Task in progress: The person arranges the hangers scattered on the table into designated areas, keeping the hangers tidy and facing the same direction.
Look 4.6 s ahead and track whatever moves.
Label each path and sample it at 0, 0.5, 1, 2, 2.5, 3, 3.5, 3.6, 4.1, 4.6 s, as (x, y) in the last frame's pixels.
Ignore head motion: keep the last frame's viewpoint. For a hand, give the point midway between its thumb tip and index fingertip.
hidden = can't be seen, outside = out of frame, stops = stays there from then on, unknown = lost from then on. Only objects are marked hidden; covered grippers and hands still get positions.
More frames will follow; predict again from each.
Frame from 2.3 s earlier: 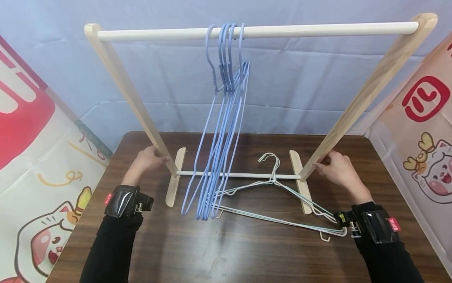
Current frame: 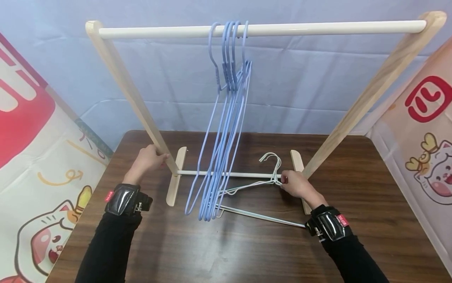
white hanger with metal hook: (276, 203) (276, 203) (277, 202) (278, 203) (279, 203) (280, 202) (282, 197) (282, 196) (289, 184) (291, 176)
right hand: (288, 184) (288, 185) (288, 185) (290, 187) (293, 191) (297, 191) (300, 187) (301, 186) (309, 178) (308, 168)

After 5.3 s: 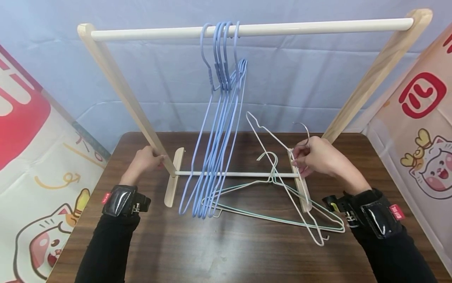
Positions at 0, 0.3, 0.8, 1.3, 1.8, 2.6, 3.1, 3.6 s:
white hanger with metal hook: (287, 168) (286, 161) (284, 152) (281, 151) (287, 142) (287, 132) (292, 124) hidden
right hand: (297, 162) (296, 156) (291, 145) (289, 142) (294, 133) (297, 126) (302, 118) unknown

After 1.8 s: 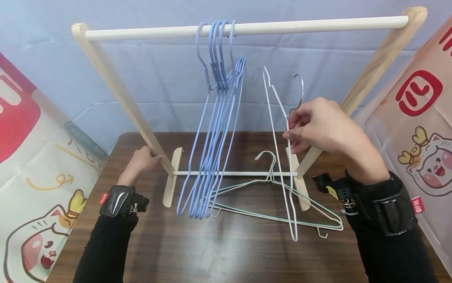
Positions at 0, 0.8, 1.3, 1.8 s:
white hanger with metal hook: (284, 141) (284, 131) (289, 123) hidden
right hand: (291, 132) (295, 126) (299, 117) unknown

